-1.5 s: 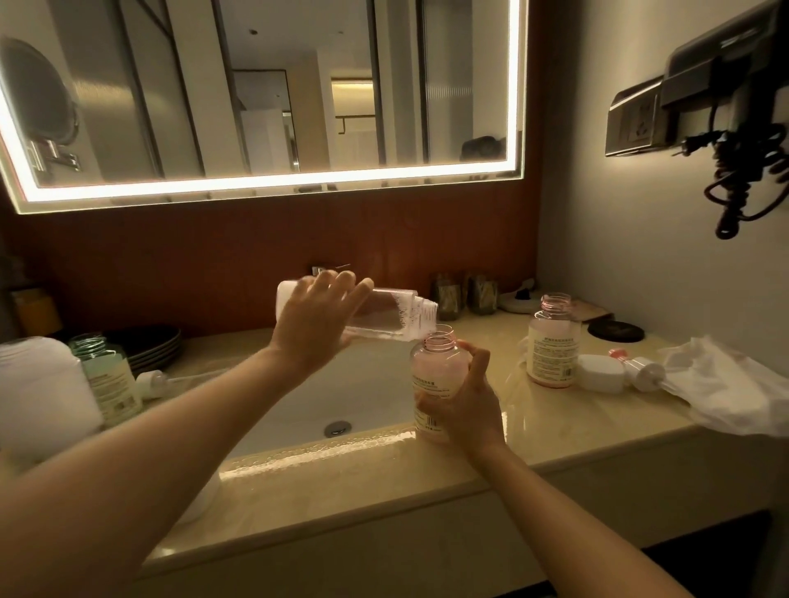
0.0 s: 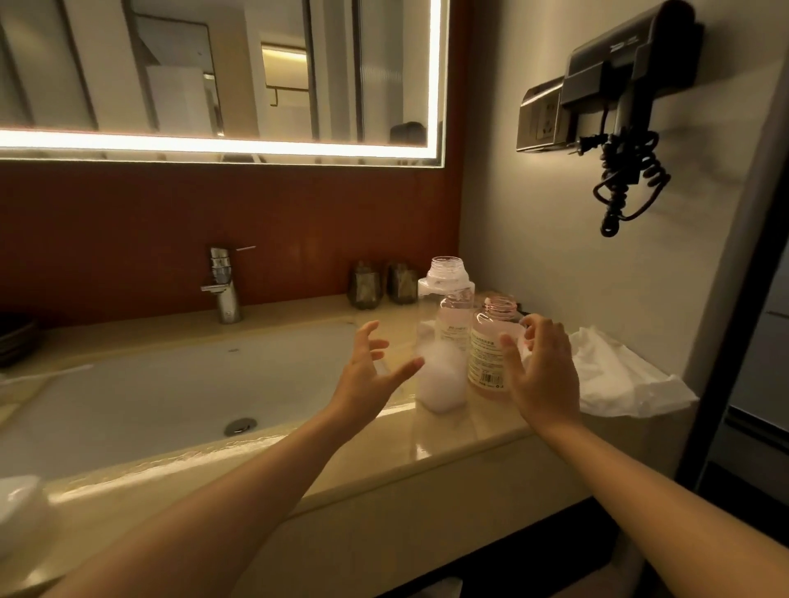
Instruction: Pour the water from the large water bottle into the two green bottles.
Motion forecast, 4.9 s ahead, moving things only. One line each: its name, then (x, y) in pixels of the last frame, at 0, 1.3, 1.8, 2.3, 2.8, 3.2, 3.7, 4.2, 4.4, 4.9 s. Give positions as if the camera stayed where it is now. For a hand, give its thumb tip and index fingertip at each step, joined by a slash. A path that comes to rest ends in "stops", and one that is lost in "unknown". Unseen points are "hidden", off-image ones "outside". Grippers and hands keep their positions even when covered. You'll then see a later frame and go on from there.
pink bottle: (494, 346) hidden hidden hidden (427, 376) stops
large clear water bottle: outside outside outside outside (284, 336) (317, 341) (324, 331) (328, 327) (328, 324) (328, 319)
green bottle: hidden outside outside outside (205, 413) (230, 407) stops
left hand: (422, 355)/(380, 318) outside outside outside (238, 403)/(169, 354) (262, 398)/(196, 360) stops
right hand: (501, 331)/(519, 322) outside outside outside (250, 364)/(284, 291) (283, 373)/(295, 299) (292, 362)/(290, 291) (302, 357)/(289, 287) (305, 356)/(290, 287) (311, 359)/(291, 291)

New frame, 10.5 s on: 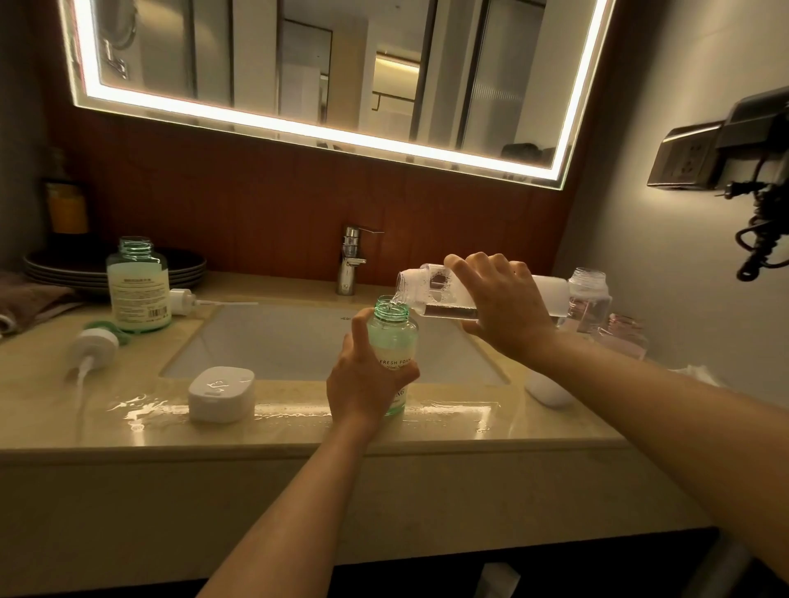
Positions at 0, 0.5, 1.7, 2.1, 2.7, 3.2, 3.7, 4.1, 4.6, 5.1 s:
large clear water bottle: (482, 293) (482, 293) (482, 293) (462, 313) (318, 318) (241, 289) (224, 289) (218, 290) (241, 278) (356, 264)
green bottle: (391, 355) (391, 356) (390, 356) (381, 354) (121, 288) outside outside stops
green bottle: (138, 285) (138, 285) (138, 285) (138, 285) (138, 285) (138, 285) (138, 285) (140, 282) (149, 265) (290, 293)
left hand: (417, 362)/(370, 313) (416, 362)/(371, 313) (416, 365)/(369, 312) (407, 357)/(360, 306) (152, 283)/(68, 227) (9, 332)/outside (144, 274)/(81, 235) (176, 280)/(105, 245) (174, 261)/(124, 224) (321, 284)/(277, 244)
right hand: (463, 326)/(457, 265) (461, 326)/(456, 265) (460, 326)/(455, 265) (435, 333)/(448, 273) (284, 306)/(322, 269) (205, 285)/(249, 246) (188, 284)/(230, 249) (187, 286)/(223, 254) (210, 273)/(245, 245) (324, 270)/(355, 221)

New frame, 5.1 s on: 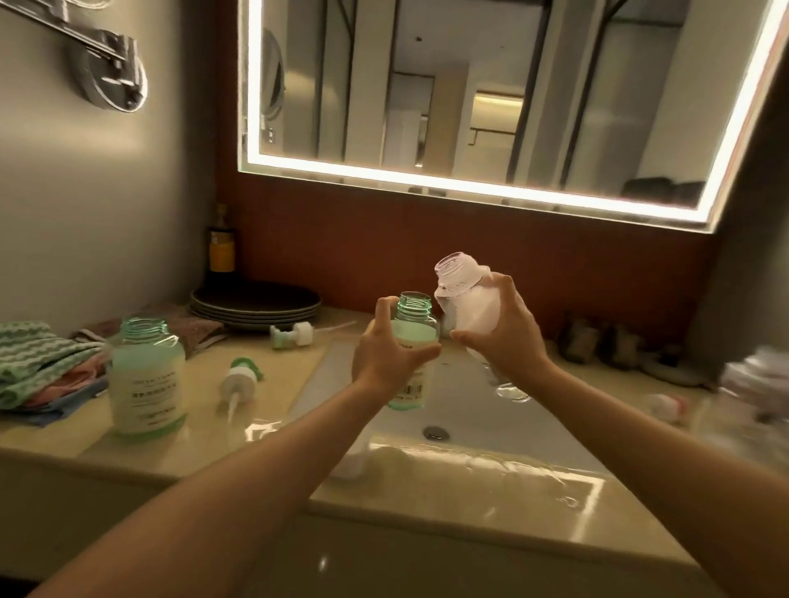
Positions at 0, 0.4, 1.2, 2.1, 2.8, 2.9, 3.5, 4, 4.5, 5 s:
large clear water bottle: (481, 325) (587, 350) (624, 375) (625, 365) stops
green bottle: (412, 350) (500, 405) (515, 421) stops
left hand: (443, 344)/(402, 301) (536, 395)/(489, 349) (547, 418)/(493, 370) (545, 421)/(491, 370) (545, 423)/(492, 369) stops
right hand: (448, 330)/(481, 280) (554, 364)/(568, 298) (589, 388)/(585, 326) stops

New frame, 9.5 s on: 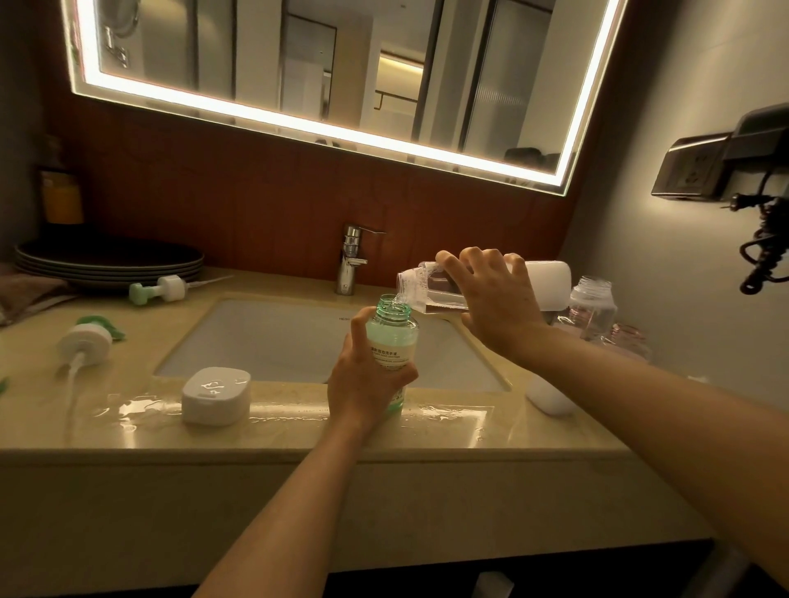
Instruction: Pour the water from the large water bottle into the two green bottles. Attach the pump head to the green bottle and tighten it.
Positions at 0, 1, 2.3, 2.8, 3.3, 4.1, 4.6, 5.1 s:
large clear water bottle: (485, 286) (482, 274) (470, 292) (448, 342) (445, 342) (445, 342) (445, 342) (452, 343)
white square bottle cap: (216, 396) (216, 396) (216, 396) (216, 396) (216, 393) (215, 388) (422, 197) (478, 247)
left hand: (413, 365)/(371, 311) (414, 368)/(368, 313) (408, 371)/(364, 314) (403, 371)/(345, 303) (277, 320)/(243, 288) (83, 346)/(79, 322) (365, 240)/(349, 210) (496, 306)/(435, 262)
right hand: (466, 313)/(448, 260) (471, 298)/(444, 254) (446, 305)/(438, 253) (423, 327)/(465, 295) (447, 316)/(480, 297) (177, 407)/(209, 346) (386, 188)/(421, 160) (451, 241)/(471, 218)

